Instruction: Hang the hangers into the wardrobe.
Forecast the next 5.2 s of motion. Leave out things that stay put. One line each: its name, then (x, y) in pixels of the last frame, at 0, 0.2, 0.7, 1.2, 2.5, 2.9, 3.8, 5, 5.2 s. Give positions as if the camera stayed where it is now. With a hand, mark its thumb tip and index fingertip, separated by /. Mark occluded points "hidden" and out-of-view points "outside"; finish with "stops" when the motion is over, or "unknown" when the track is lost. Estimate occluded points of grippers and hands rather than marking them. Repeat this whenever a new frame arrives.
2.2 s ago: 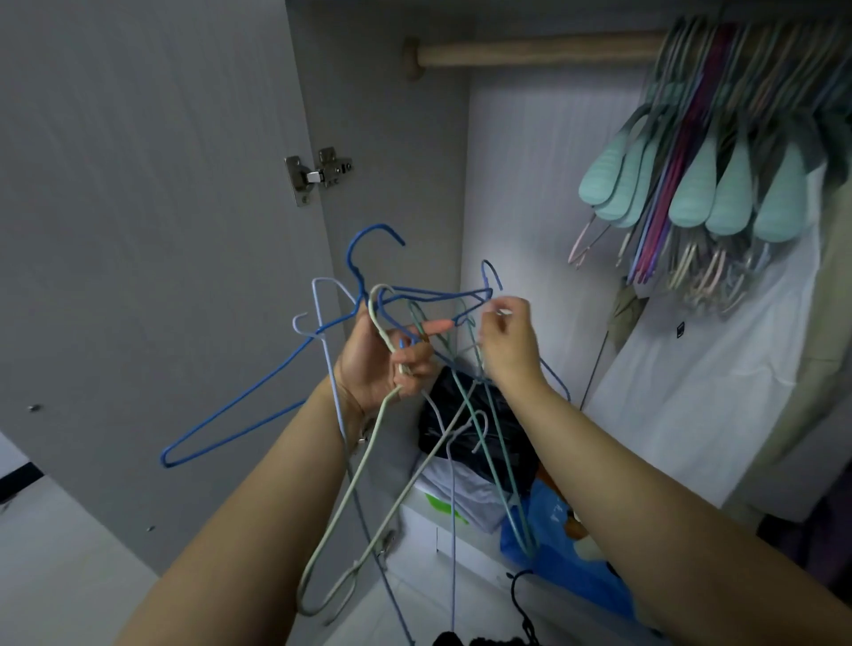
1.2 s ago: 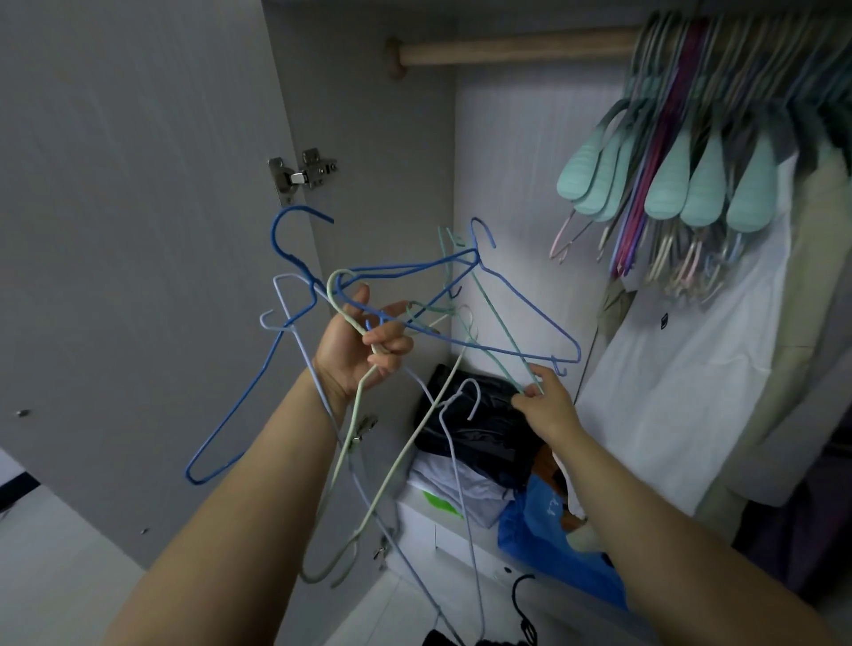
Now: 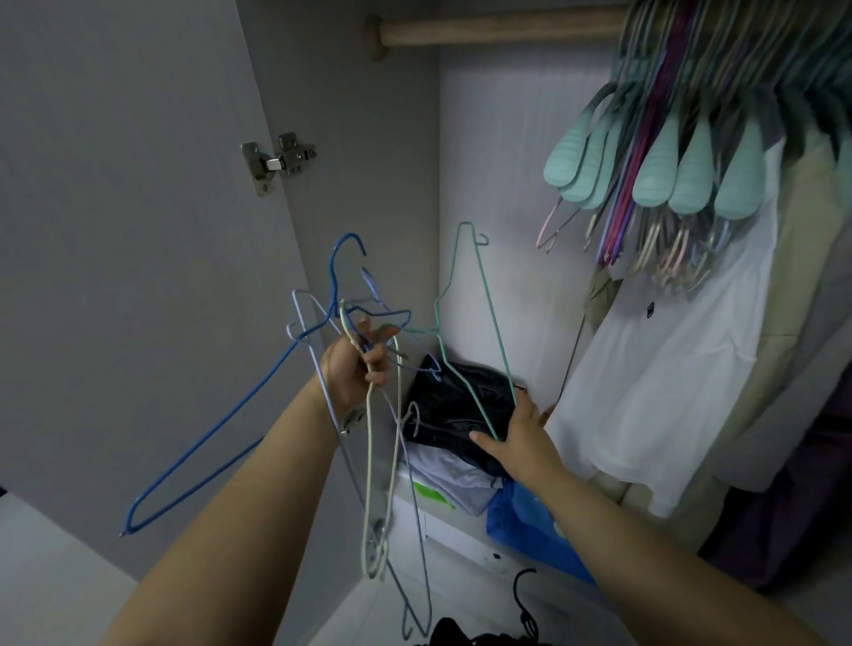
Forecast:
teal wire hanger: (469, 333) (465, 345) (430, 432) (421, 498) (533, 113) (581, 129) (561, 196) stops
small blue wire hanger: (393, 333) (400, 339) (397, 405) (342, 436) (406, 290) (419, 299) (471, 346) (406, 412) (427, 440)
cream wire hanger: (381, 440) (358, 446) (336, 445) (290, 513) (393, 381) (404, 385) (373, 451) (345, 487) (356, 482)
lavender wire hanger: (373, 459) (352, 472) (322, 439) (280, 530) (382, 408) (394, 411) (367, 472) (339, 502) (350, 511)
large dark blue wire hanger: (286, 386) (284, 386) (286, 381) (227, 441) (286, 319) (293, 321) (308, 357) (282, 404) (288, 420)
left hand: (370, 321)/(384, 330) (379, 344)/(384, 352) (391, 391)/(371, 400) (339, 407)/(349, 421) (383, 259)/(380, 269) (393, 257)/(390, 275) (413, 327)/(395, 348) (384, 355)/(395, 378) (391, 366)/(380, 395)
right hand: (471, 433)/(511, 386) (467, 431)/(510, 391) (495, 374)/(472, 327) (476, 401)/(515, 387) (520, 171)/(532, 143) (545, 162)/(551, 149) (461, 407)/(487, 342) (404, 309)/(418, 311) (398, 314)/(410, 330)

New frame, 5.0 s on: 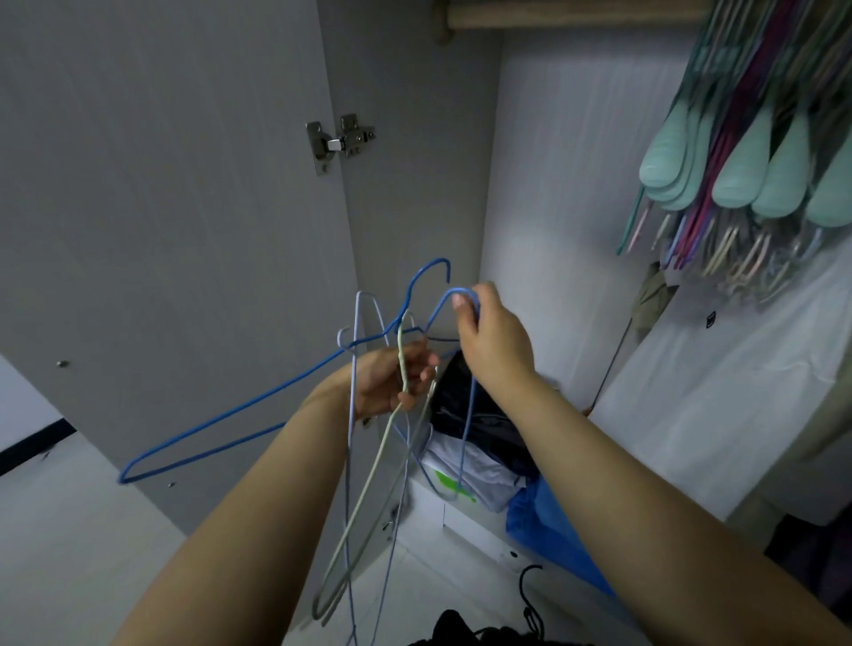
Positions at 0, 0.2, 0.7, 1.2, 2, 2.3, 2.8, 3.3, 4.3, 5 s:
small blue wire hanger: (446, 400) (464, 429) (532, 410) (512, 208) (610, 95) (600, 105) (639, 160) stops
cream wire hanger: (379, 466) (391, 463) (365, 452) (410, 402) (442, 370) (444, 380) (448, 366) (452, 313) (492, 390) (517, 331)
lavender wire hanger: (373, 480) (384, 490) (349, 486) (393, 413) (432, 381) (430, 385) (439, 384) (436, 404) (409, 416) (430, 335)
large dark blue wire hanger: (326, 380) (331, 396) (304, 400) (310, 367) (337, 323) (335, 327) (340, 311) (312, 344) (328, 384) (316, 351)
left hand: (427, 341)/(437, 365) (433, 353)/(421, 381) (401, 353)/(420, 371) (381, 280)/(409, 304) (415, 233)/(442, 254) (413, 238)/(440, 261) (414, 229)/(428, 253) (424, 268)/(442, 277) (375, 325)/(393, 321) (350, 262)/(380, 259)
right hand: (452, 298)/(465, 300) (445, 302)/(454, 319) (533, 322)/(534, 351) (519, 237)/(509, 270) (592, 160)/(570, 165) (583, 193)/(581, 179) (560, 229)/(563, 247) (459, 332)/(458, 356) (523, 396)/(531, 356) (552, 306)/(542, 311)

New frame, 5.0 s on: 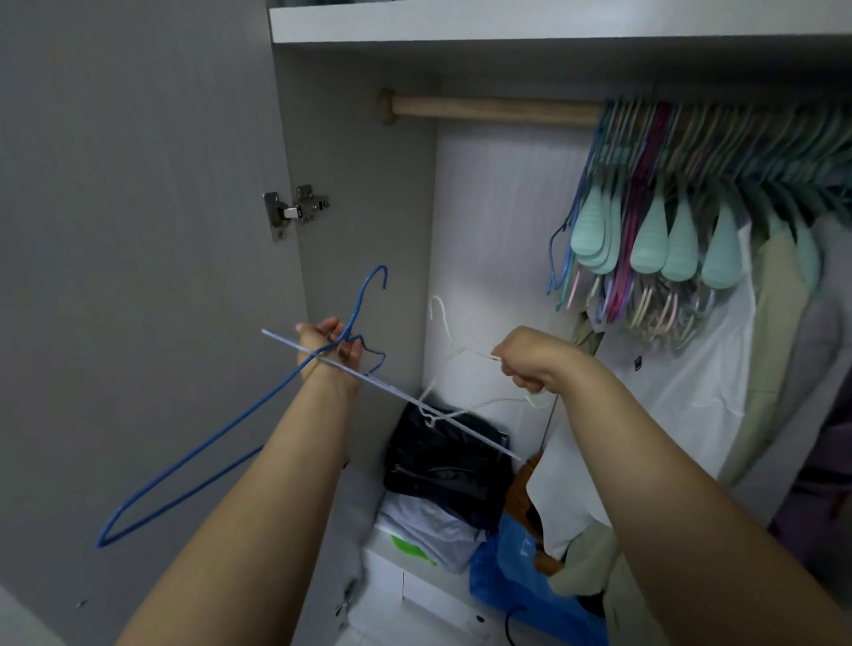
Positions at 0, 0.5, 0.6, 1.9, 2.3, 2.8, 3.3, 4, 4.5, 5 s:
cream wire hanger: (477, 384) (529, 194) (532, 190) (556, 238) (556, 238) (556, 238) (556, 238) (556, 238) (556, 238) hidden
lavender wire hanger: (393, 393) (430, 387) (434, 384) (425, 485) (458, 472) (446, 411) (482, 371) (536, 210) (549, 212) (571, 223)
large dark blue wire hanger: (273, 420) (300, 383) (301, 376) (326, 397) (388, 389) (390, 424) (347, 381) (399, 259) (492, 221) (539, 213)
left hand: (307, 324)/(340, 321) (353, 316)/(380, 307) (354, 311)/(384, 303) (398, 383)/(399, 386) (322, 377)/(329, 367) (351, 421)/(346, 446) (342, 392)/(358, 397) (401, 250)/(416, 220) (474, 210)/(483, 172) (531, 193)/(537, 166)
right hand: (507, 359)/(499, 364) (548, 208)/(556, 186) (542, 211)/(545, 200) (389, 388)/(397, 409) (427, 366)/(435, 395) (417, 385)/(417, 358) (484, 344)/(453, 294) (532, 170)/(521, 135) (554, 170)/(544, 146) (562, 223)/(574, 177)

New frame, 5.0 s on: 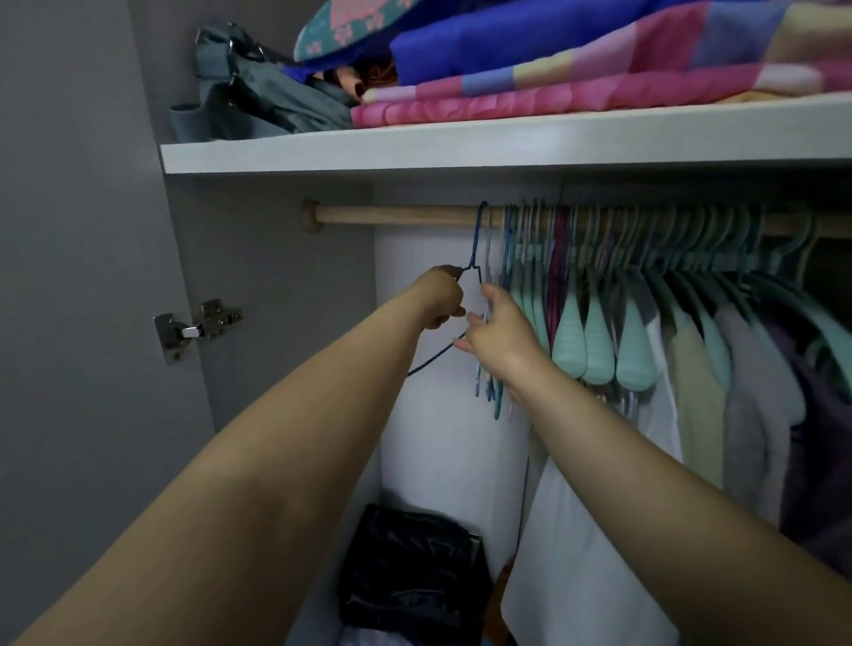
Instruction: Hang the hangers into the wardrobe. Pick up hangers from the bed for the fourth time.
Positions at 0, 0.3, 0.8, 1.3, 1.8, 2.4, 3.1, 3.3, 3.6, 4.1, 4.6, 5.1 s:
large dark blue wire hanger: (453, 317) (455, 325) (474, 381) hidden hidden hidden hidden hidden hidden hidden hidden hidden
left hand: (447, 294)/(454, 267) (458, 299)/(458, 285) (153, 635)/(189, 615) unknown
right hand: (473, 328)/(482, 280) (458, 352)/(474, 297) (200, 628)/(183, 596) unknown

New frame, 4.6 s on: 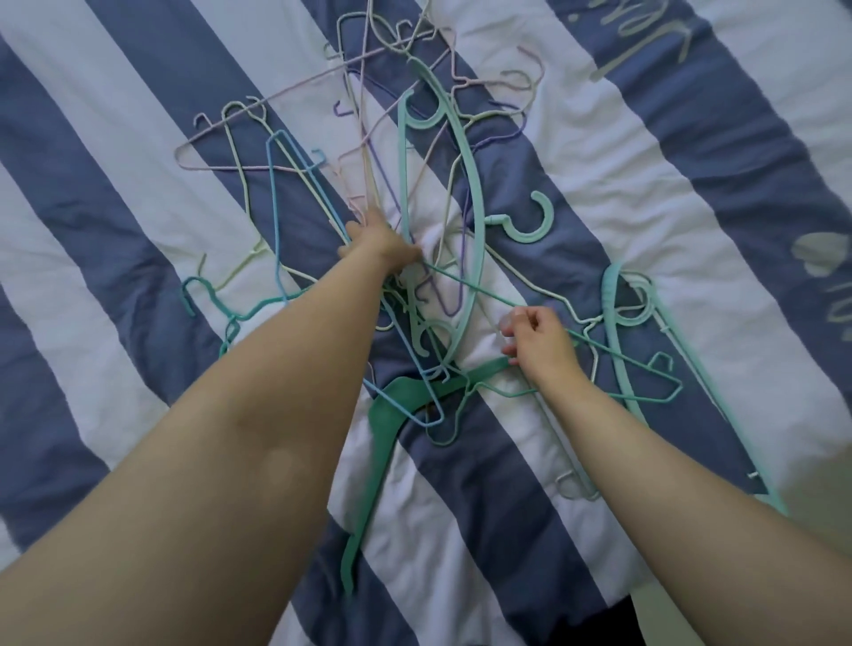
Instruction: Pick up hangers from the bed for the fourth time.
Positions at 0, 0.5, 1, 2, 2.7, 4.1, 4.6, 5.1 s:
bunch of assorted hangers: (373, 226) (394, 243) (384, 265) (396, 304) (419, 319) (505, 390) (826, 522) hidden
mint plastic hanger: (672, 393) (672, 393) (672, 393) (672, 393) (672, 393) (776, 525) outside hidden
green wire hanger: (513, 340) (545, 349) (552, 385) (596, 426) (657, 370) outside outside hidden
left hand: (427, 245)/(368, 210) (424, 253)/(401, 243) (416, 292)/(404, 283) (445, 310)/(415, 335) (462, 318)/(424, 341) (549, 452)/(555, 497) outside unknown
right hand: (515, 306)/(509, 320) (519, 334)/(507, 345) (635, 366)/(617, 376) (740, 466)/(701, 475) (705, 498)/(776, 450) outside unknown

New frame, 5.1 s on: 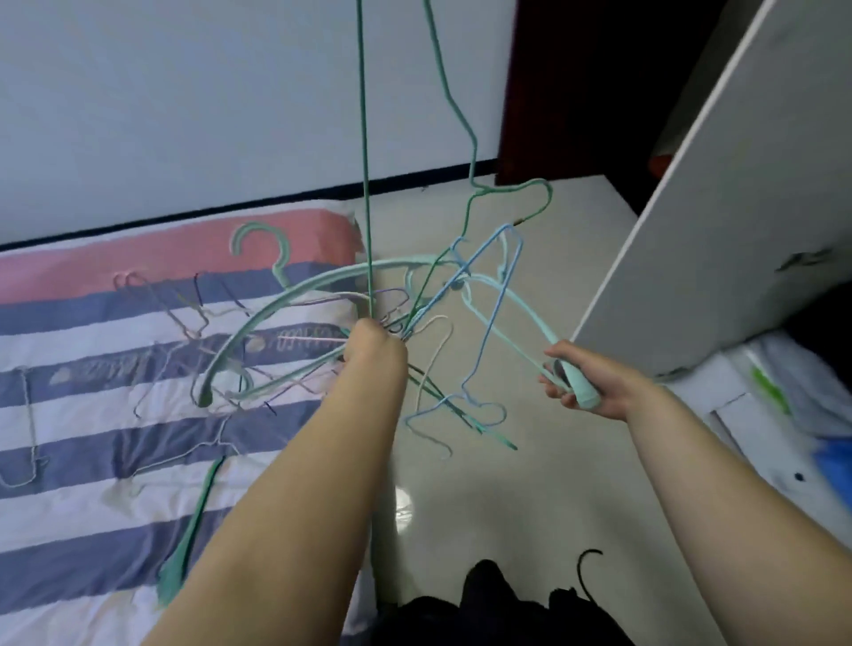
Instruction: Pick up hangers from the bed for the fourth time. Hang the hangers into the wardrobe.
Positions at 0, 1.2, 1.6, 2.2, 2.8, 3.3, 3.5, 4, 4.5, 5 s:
bunch of assorted hangers: (353, 340) hidden outside outside outside outside outside outside outside outside
mint plastic hanger: (506, 320) outside outside hidden hidden hidden hidden hidden hidden hidden
green wire hanger: (413, 140) hidden hidden hidden outside outside outside outside stops
right hand: (541, 352)/(546, 367) outside outside unknown

